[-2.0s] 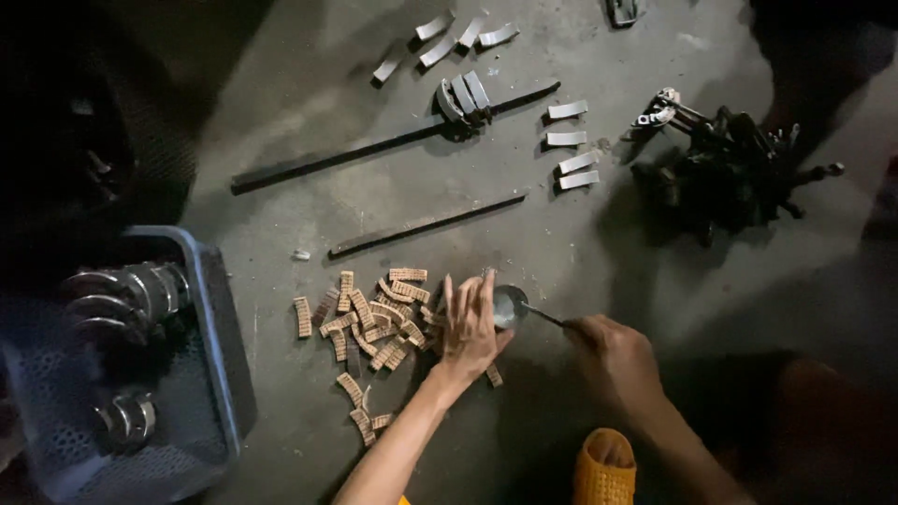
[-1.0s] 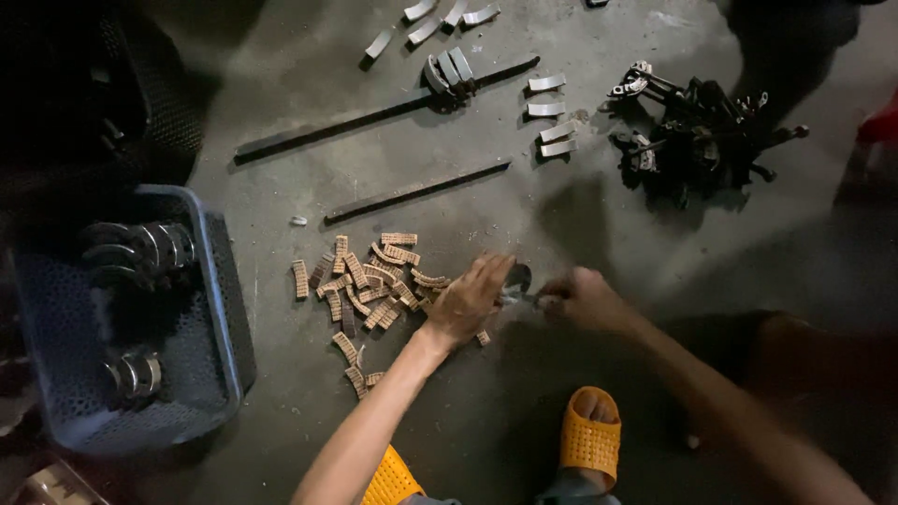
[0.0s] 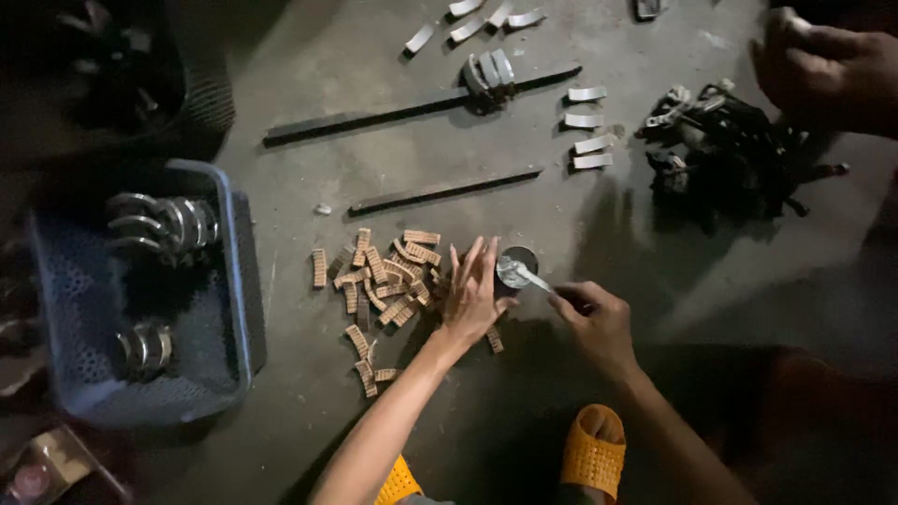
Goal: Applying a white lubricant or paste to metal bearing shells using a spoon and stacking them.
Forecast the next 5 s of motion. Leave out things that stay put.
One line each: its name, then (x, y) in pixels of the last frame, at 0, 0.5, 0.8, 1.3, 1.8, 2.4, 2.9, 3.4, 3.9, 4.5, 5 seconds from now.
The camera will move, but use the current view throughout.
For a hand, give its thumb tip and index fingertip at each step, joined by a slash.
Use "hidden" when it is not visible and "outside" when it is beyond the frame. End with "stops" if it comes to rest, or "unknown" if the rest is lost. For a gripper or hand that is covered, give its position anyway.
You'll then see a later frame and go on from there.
small metal spoon: (536, 281) (554, 277) (546, 276) (531, 279) (548, 278) (525, 362) (531, 382) (531, 361) (538, 376) (524, 372) (531, 356)
curved metal bearing shell: hidden hidden (70, 384) (133, 356) (397, 367) (501, 447) (489, 425) (508, 425) (487, 409) (516, 424) (539, 420)
left hand: (516, 299)/(491, 238) (147, 414)/(125, 409) (153, 396)/(134, 389) (146, 370)/(126, 360) (400, 357)/(416, 341) (511, 411)/(491, 381) (502, 403)/(484, 379) (508, 412)/(489, 384) (496, 405)/(482, 381) (506, 420)/(479, 391) (501, 425)/(485, 397)
right hand: (555, 299)/(557, 288) (567, 292)/(578, 289) (561, 297)/(572, 292) (545, 297)/(558, 281) (577, 304)/(562, 313) (561, 384)/(557, 375) (572, 409)/(562, 382) (575, 387)/(565, 366) (583, 404)/(575, 385) (564, 398)/(557, 374) (561, 374)/(559, 364)

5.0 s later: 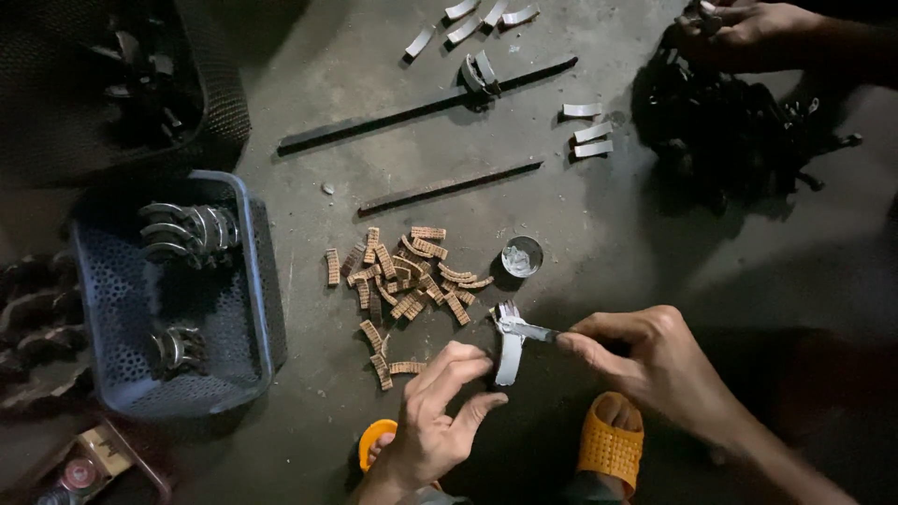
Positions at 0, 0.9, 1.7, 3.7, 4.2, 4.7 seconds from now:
small metal spoon: (536, 332) (557, 285) (548, 328) (493, 247) (530, 320) (523, 319)
curved metal bearing shell: (508, 345) (450, 178) (491, 61) (480, 68) stops
left hand: (504, 394)/(488, 367) (452, 223)/(447, 213) (498, 100)/(491, 90) (486, 273)/(488, 266) (482, 361)/(473, 339) (503, 368)/(492, 344)
right hand: (565, 348)/(564, 340) (578, 312)/(567, 312) (564, 341)/(561, 347) (525, 271)/(530, 257) (566, 337)/(561, 337) (557, 340)/(552, 334)

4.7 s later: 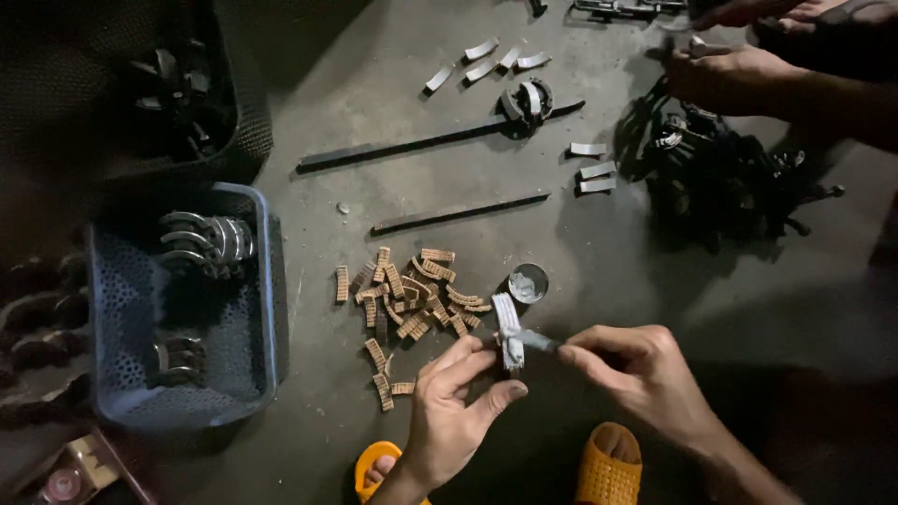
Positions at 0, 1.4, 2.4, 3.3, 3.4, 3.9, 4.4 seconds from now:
small metal spoon: (539, 342) (554, 346) (554, 289) (547, 285) (534, 277) (500, 294) (511, 266)
curved metal bearing shell: (508, 331) (533, 365) (491, 125) (505, 108) stops
curved metal bearing shell: hidden hidden hidden hidden hidden (161, 362) (184, 347)
left hand: (525, 387)/(512, 364) (516, 417)/(507, 385) (492, 159)/(483, 151) (470, 230)/(466, 223) (421, 281)/(415, 270) (157, 376)/(160, 377) (185, 372)/(191, 370)
right hand: (572, 364)/(566, 359) (579, 361)/(576, 360) (570, 313)/(570, 296) (564, 307)/(565, 295) (553, 300)/(553, 290) (521, 312)/(523, 294) (535, 297)/(534, 272)

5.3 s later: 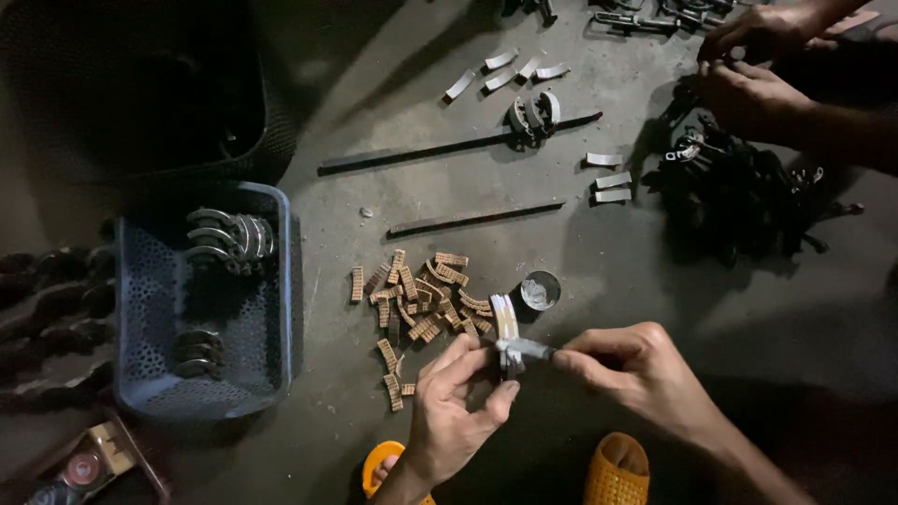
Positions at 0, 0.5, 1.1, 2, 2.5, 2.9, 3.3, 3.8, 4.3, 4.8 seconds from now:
small metal spoon: (532, 349) (533, 367) (544, 352) (574, 315) (556, 313) (570, 207) (560, 185) (547, 159) (562, 240) (530, 266)
curved metal bearing shell: (507, 332) (506, 329) (520, 344) (514, 339) (484, 198) (486, 127) (498, 124) (512, 121) stops
curved metal bearing shell: hidden hidden hidden hidden hidden hidden hidden hidden (155, 383) (179, 369)
left hand: (512, 386)/(509, 362) (511, 386)/(494, 361) (511, 401)/(503, 373) (508, 399)/(507, 380) (479, 234)/(480, 228) (491, 154)/(479, 142) (501, 150)/(491, 139) (495, 199)/(493, 184) (158, 366)/(153, 364) (190, 387)/(184, 392)
right hand: (566, 365)/(562, 368) (572, 385)/(567, 367) (579, 370)/(578, 353) (601, 343)/(588, 331) (574, 339)/(573, 320) (575, 231)/(577, 219) (524, 143)/(529, 137) (550, 177)/(548, 173) (576, 267)/(579, 257) (549, 292)/(552, 268)

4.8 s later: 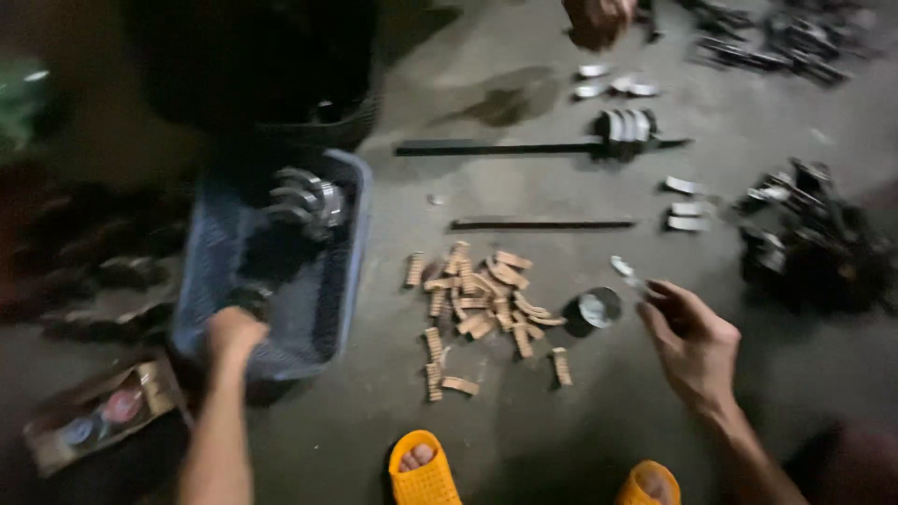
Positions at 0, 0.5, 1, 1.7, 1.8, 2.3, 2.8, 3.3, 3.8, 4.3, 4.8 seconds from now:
small metal spoon: (630, 276) (647, 308) (616, 376) (639, 388) (637, 389) (637, 390) (643, 394) (641, 378) (646, 374) (738, 311) (643, 349)
curved metal bearing shell: (246, 304) (457, 351) (616, 345) (611, 349) (609, 350) (614, 351) (614, 351) (618, 371) (622, 396) (570, 293) (611, 118)
left hand: (253, 323)/(247, 326) (456, 368)/(469, 350) (623, 406)/(615, 377) (615, 406)/(597, 374) (614, 409)/(596, 378) (622, 411)/(604, 379) (620, 411)/(599, 377) (606, 421)/(607, 391) (600, 432)/(603, 405) (566, 328)/(570, 316) (614, 141)/(607, 137)
right hand: (646, 307)/(654, 283) (673, 335)/(658, 328) (659, 397)/(650, 401) (675, 411)/(675, 398) (675, 414)/(675, 401) (680, 418)/(673, 399) (683, 418)/(680, 402) (686, 408)/(681, 392) (680, 389)/(671, 405) (734, 344)/(711, 348) (656, 372)/(641, 374)

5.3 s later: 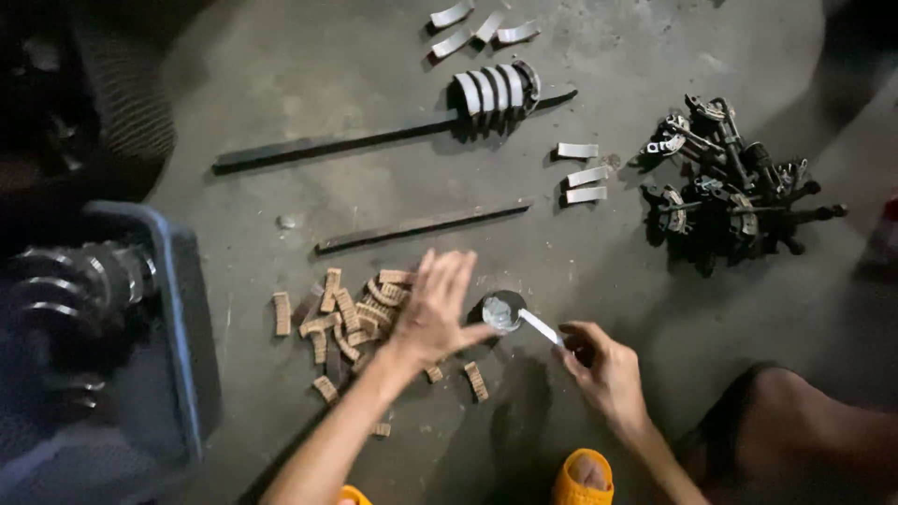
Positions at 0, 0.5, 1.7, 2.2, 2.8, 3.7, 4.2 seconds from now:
small metal spoon: (542, 328) (528, 312) hidden (564, 300) (529, 332) (512, 463) (528, 479)
curved metal bearing shell: hidden hidden hidden (54, 434) (91, 384) (484, 447) (472, 441)
left hand: (498, 326)/(473, 252) (476, 318)/(497, 273) (657, 406)/(653, 338) (69, 436)/(65, 433) (103, 399)/(110, 399) outside/(488, 488) outside/(475, 479)
right hand: (559, 346)/(566, 324) (547, 320)/(540, 320) (565, 341)/(571, 331) (577, 326)/(588, 325) (540, 352)/(554, 343) (556, 484)/(550, 474) outside/(576, 489)

